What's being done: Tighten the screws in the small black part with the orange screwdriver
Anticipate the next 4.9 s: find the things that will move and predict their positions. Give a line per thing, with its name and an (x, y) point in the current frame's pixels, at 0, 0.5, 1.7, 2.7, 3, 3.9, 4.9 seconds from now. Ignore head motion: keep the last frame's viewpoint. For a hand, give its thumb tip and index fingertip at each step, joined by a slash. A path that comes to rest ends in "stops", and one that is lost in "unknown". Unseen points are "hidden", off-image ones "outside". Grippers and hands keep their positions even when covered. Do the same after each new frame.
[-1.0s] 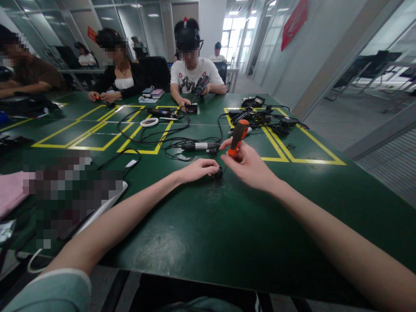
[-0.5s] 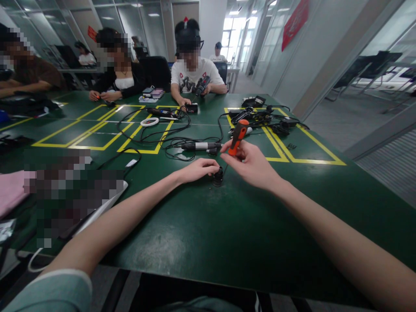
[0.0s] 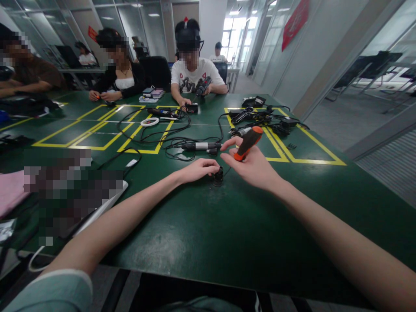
right hand: (222, 156)/(223, 153) (221, 157)/(223, 153) (221, 157)/(223, 155) (224, 157)/(222, 154) (222, 160)/(221, 152) (223, 161)/(223, 154) (214, 168)/(223, 160)

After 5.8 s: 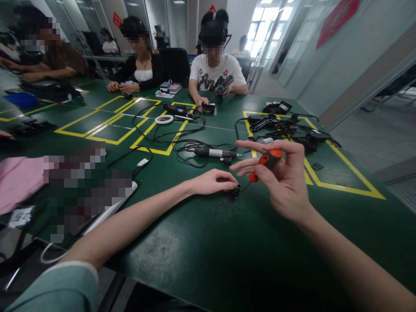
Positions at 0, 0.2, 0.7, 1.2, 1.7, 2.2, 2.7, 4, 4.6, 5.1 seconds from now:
orange and black screwdriver: (264, 166) (268, 158) (278, 163) (286, 162) (287, 169) (288, 168) (289, 170) (279, 161) (275, 169) (276, 170)
small black part: (235, 192) (235, 192) (235, 192) (234, 192) (234, 191) (234, 193) (232, 193) (229, 195) stops
left hand: (237, 187)/(238, 190) (239, 187)/(240, 190) (239, 186)/(239, 192) (237, 185)/(238, 192) (227, 191)/(240, 189) (228, 195)/(240, 191) (238, 210)/(240, 198) (238, 208)/(235, 199) stops
right hand: (253, 164)/(262, 152) (266, 159)/(259, 153) (281, 140)/(273, 168) (298, 135)/(284, 165) (302, 143)/(282, 175) (304, 143)/(286, 172) (306, 142)/(283, 180) (296, 139)/(275, 159) (295, 148)/(270, 169) (298, 149)/(267, 172)

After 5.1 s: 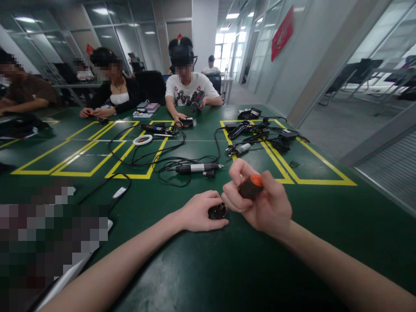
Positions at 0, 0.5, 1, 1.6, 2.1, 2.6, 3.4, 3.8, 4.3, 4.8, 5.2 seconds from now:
orange and black screwdriver: (249, 188) (250, 188) (244, 184) (245, 191) (244, 188) (248, 188) (239, 181) (239, 182) (237, 178) stops
small black part: (217, 211) (218, 211) (218, 212) (219, 214) (221, 213) (223, 213) (222, 210) (220, 206) (223, 202) (223, 203) (225, 204)
right hand: (263, 165)/(243, 190) (261, 165)/(242, 193) (257, 160)/(238, 189) (262, 170)/(239, 197) (264, 163)/(239, 200) (260, 159)/(246, 207) (247, 167)/(238, 203) (250, 166)/(238, 203) (250, 166)/(232, 197) (251, 162)/(235, 197) (248, 162)/(237, 197)

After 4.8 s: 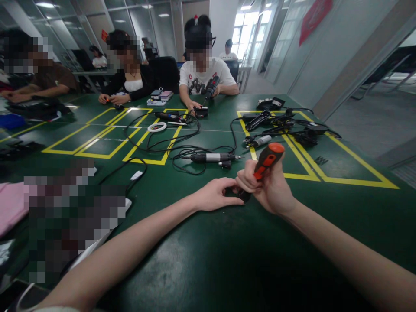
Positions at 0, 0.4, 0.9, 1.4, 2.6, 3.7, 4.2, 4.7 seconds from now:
orange and black screwdriver: (264, 166) (264, 164) (265, 164) (268, 161) (276, 159) (260, 167) (252, 161) (251, 161)
left hand: (247, 206)/(243, 195) (250, 207)/(245, 198) (252, 210)/(244, 195) (251, 210)/(246, 196) (235, 199)/(244, 183) (243, 210)/(240, 197) (235, 205)/(242, 195) (240, 205)/(241, 194)
right hand: (285, 148)/(257, 187) (281, 148)/(260, 187) (283, 147)/(262, 187) (288, 145)/(263, 183) (300, 138)/(271, 179) (236, 172)/(243, 189) (234, 177)/(230, 175) (238, 182)/(232, 169)

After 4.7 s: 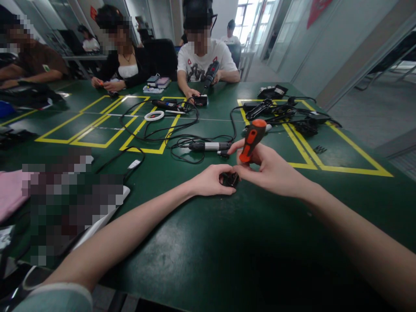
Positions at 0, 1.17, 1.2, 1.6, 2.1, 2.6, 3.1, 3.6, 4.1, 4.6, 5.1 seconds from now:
orange and black screwdriver: (249, 148) (255, 144) (257, 144) (290, 135) (274, 194) (259, 198) (287, 181) (291, 184) (261, 145) (259, 146) (250, 143)
small black part: (229, 179) (232, 178) (232, 178) (235, 174) (224, 182) (221, 186) (230, 167) (226, 167) (225, 174) stops
left hand: (236, 193)/(238, 183) (243, 192)/(240, 185) (244, 191)/(240, 185) (243, 173)/(233, 183) (232, 174)/(219, 185) (231, 179)/(221, 189) (237, 174)/(228, 169) (232, 179)/(222, 171) (229, 183)/(225, 175) stops
right hand: (235, 169)/(229, 156) (232, 161)/(235, 162) (233, 160)/(236, 161) (246, 144)/(252, 147) (237, 175)/(237, 176) (226, 190)/(229, 183) (256, 163)/(253, 157) (257, 162)/(245, 153) (233, 160)/(238, 178) (230, 160)/(235, 177) (230, 161)/(225, 170)

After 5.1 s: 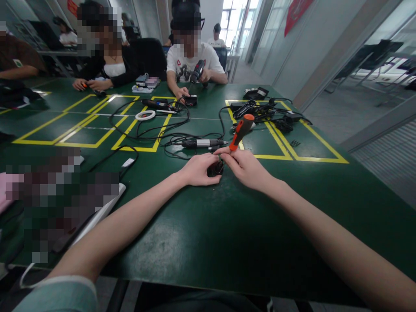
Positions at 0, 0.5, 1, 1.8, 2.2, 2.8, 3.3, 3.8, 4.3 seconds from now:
orange and black screwdriver: (237, 139) (234, 144) (233, 139) (233, 141) (231, 138) (229, 142) (222, 140) (223, 142) (227, 142)
right hand: (221, 155)/(216, 165) (217, 160)/(223, 158) (221, 158)/(220, 162) (218, 158)/(221, 156) (222, 155)/(220, 157) (217, 160)/(220, 156) (216, 158)/(215, 156) (216, 157)/(217, 158) (216, 159)/(218, 159)

